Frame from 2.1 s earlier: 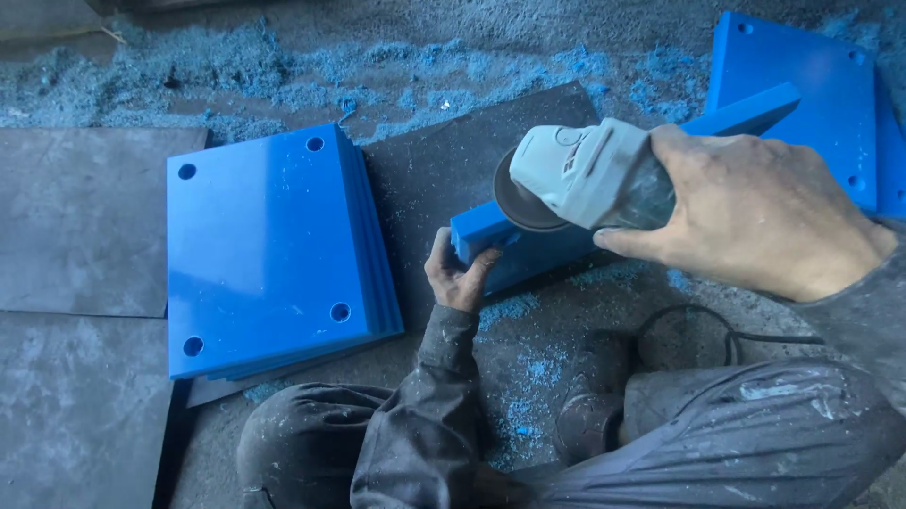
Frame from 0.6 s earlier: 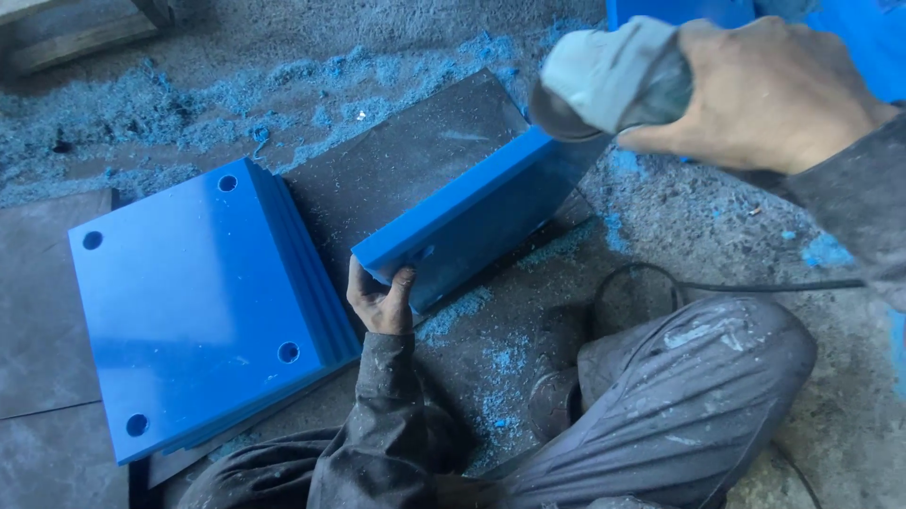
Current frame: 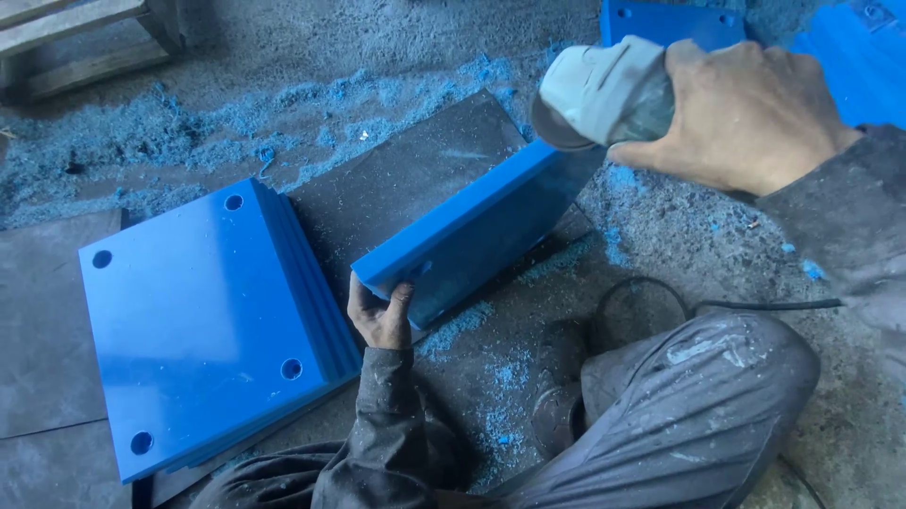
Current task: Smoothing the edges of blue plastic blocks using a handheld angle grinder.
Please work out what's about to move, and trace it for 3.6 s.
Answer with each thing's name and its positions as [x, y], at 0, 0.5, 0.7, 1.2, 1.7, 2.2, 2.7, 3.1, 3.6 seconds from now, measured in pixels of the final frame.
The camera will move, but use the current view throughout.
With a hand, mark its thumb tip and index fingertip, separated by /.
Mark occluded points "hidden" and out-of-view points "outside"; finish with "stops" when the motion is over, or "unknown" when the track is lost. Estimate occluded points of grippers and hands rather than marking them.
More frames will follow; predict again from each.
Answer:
corded angle grinder: [616, 96] [620, 102] [687, 72] [664, 84] [708, 19] [739, 31] [624, 91] [472, 165] [528, 144]
blue plastic block with corner holes: [478, 226] [476, 227] [483, 218] [485, 215] [491, 193] [489, 201] [485, 218] [489, 220] [480, 213]
left hand: [408, 283]/[382, 257] [404, 283]/[378, 260] [406, 283]/[380, 260] [408, 278]/[381, 254] [408, 273]/[382, 252] [411, 270]/[387, 251] [413, 263]/[390, 245] [413, 258]/[395, 244] [411, 263]/[395, 252]
right hand: [627, 154]/[687, 78] [633, 154]/[688, 83] [677, 134]/[751, 63] [660, 143]/[730, 75] [698, 90]/[776, 24] [724, 89]/[809, 18] [631, 153]/[689, 79] [495, 227]/[524, 143] [549, 205]/[589, 130]

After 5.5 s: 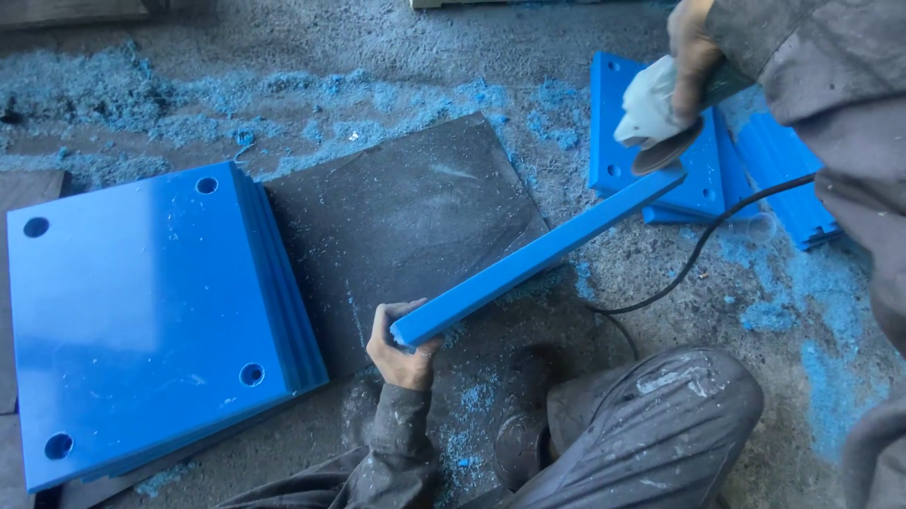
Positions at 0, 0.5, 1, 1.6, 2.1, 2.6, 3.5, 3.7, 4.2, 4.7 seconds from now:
corded angle grinder: [679, 96] [783, 148] [742, 379] [775, 378] [813, 349] [764, 264] [699, 174] [640, 188] [672, 181] [736, 151]
blue plastic block with corner holes: [535, 257] [519, 254] [543, 276] [537, 279] [528, 273] [518, 274] [499, 274] [487, 277] [493, 274] [499, 266]
left hand: [438, 333]/[418, 308] [431, 326]/[395, 315] [438, 372]/[390, 351] [604, 203]/[568, 150] [525, 292]/[493, 256] [432, 334]/[386, 305] [412, 328]/[391, 312] stops
right hand: [726, 71]/[769, 21] [766, 144]/[773, 129] [766, 316]/[744, 312] [779, 354]/[757, 355] [858, 341]/[789, 335] [749, 266]/[758, 245] [683, 216]/[736, 176] [639, 227]/[685, 179] [667, 217]/[712, 181] [719, 185]/[778, 150]

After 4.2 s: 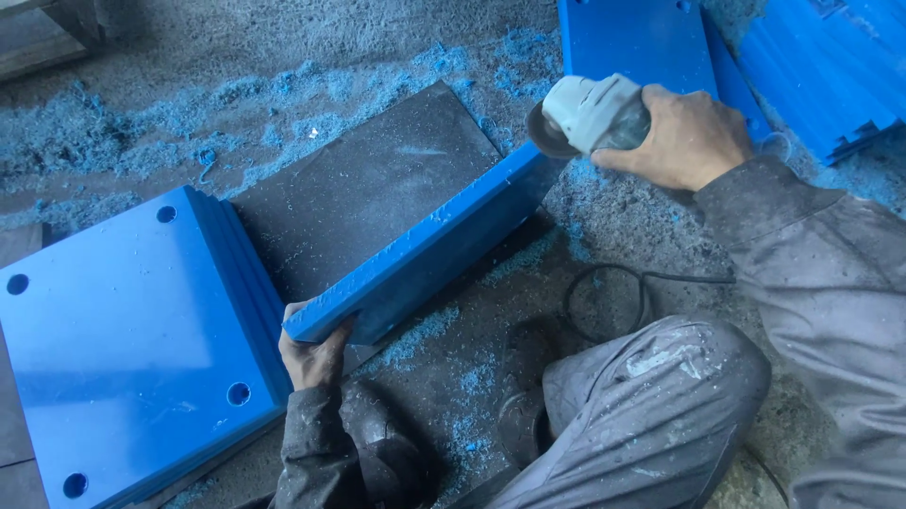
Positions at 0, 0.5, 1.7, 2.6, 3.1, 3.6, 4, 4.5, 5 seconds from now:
corded angle grinder: [604, 117] [678, 70] [560, 128] [364, 241] [354, 243] [351, 264] [387, 245] [497, 180] [557, 163]
blue plastic block with corner holes: [432, 247] [439, 238] [428, 241] [430, 235] [432, 230] [431, 210] [436, 217] [438, 241] [449, 235]
left hand: [350, 317]/[329, 304] [347, 314]/[325, 304] [352, 300]/[331, 292] [354, 293]/[331, 286] [361, 294]/[338, 284] [357, 294]/[334, 284] [360, 296]/[337, 289] [358, 308]/[335, 297] [359, 309]/[338, 302]
right hand: [602, 160]/[650, 110] [662, 113]/[726, 61] [561, 179]/[608, 118] [392, 295]/[404, 221] [374, 299]/[385, 220] [375, 314]/[387, 240] [410, 297]/[425, 221] [510, 235]/[538, 166] [564, 217]/[608, 156]

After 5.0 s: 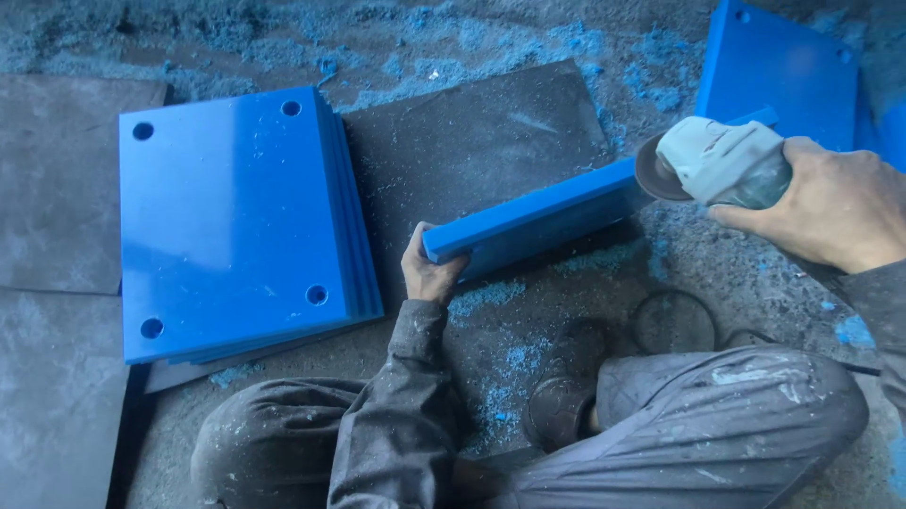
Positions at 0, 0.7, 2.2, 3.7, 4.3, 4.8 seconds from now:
corded angle grinder: [733, 165] [675, 165] [739, 141] [495, 198] [751, 105] [867, 108]
blue plastic block with corner holes: [580, 209] [573, 211] [545, 212] [600, 222] [572, 234] [569, 243]
left hand: [467, 255]/[450, 242] [466, 255]/[449, 242] [456, 261]/[442, 248] [470, 285]/[454, 272] [456, 281]/[442, 277] [456, 285]/[441, 280]
right hand: [722, 222]/[793, 173] [669, 220]/[735, 167] [724, 194]/[797, 151] [496, 224]/[511, 173] [757, 139]/[765, 93] [849, 157]/outside

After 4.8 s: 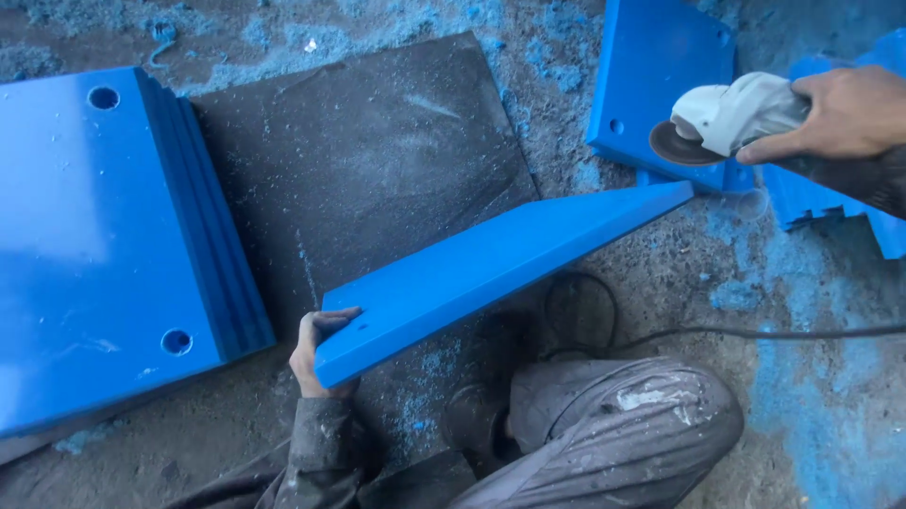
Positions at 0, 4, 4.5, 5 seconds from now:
blue plastic block with corner holes: [488, 269] [400, 145] [388, 216] [422, 181]
left hand: [361, 327]/[341, 323] [363, 138]/[361, 135] [338, 315]/[272, 274] [342, 299]/[286, 294]

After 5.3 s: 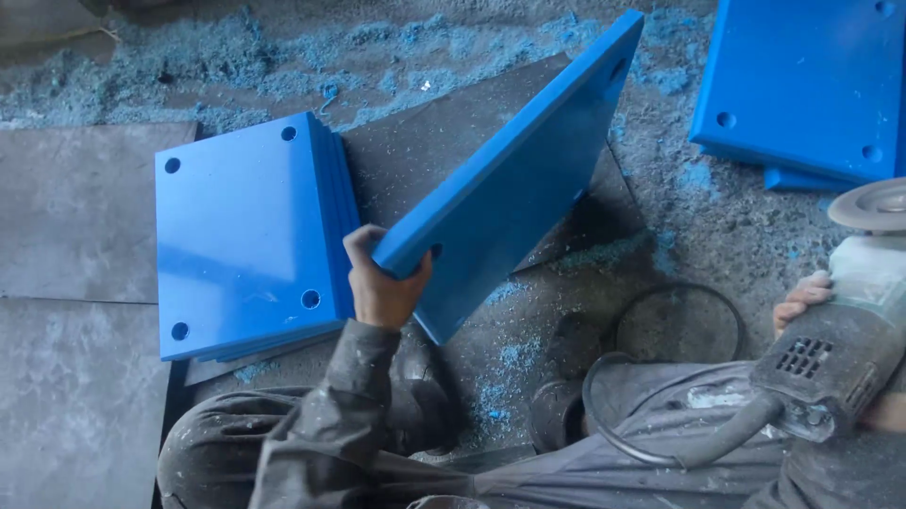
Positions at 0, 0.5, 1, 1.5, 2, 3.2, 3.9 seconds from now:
corded angle grinder: [854, 318] [886, 325] [905, 341] outside [623, 125] [639, 130] outside
blue plastic block with corner holes: [512, 181] [557, 126] [585, 146] [596, 162] [583, 178] [579, 175] [600, 136]
left hand: [425, 249]/[376, 228] [579, 60]/outside [503, 165]/[474, 119] [508, 210]/[478, 190] [522, 188]/[491, 174] [511, 203]/[481, 191] [499, 209]/[476, 189]
right hand: [852, 288]/[829, 287] outside/[875, 293] outside/[869, 316] outside [629, 213]/[722, 118] [641, 205]/[730, 112] outside

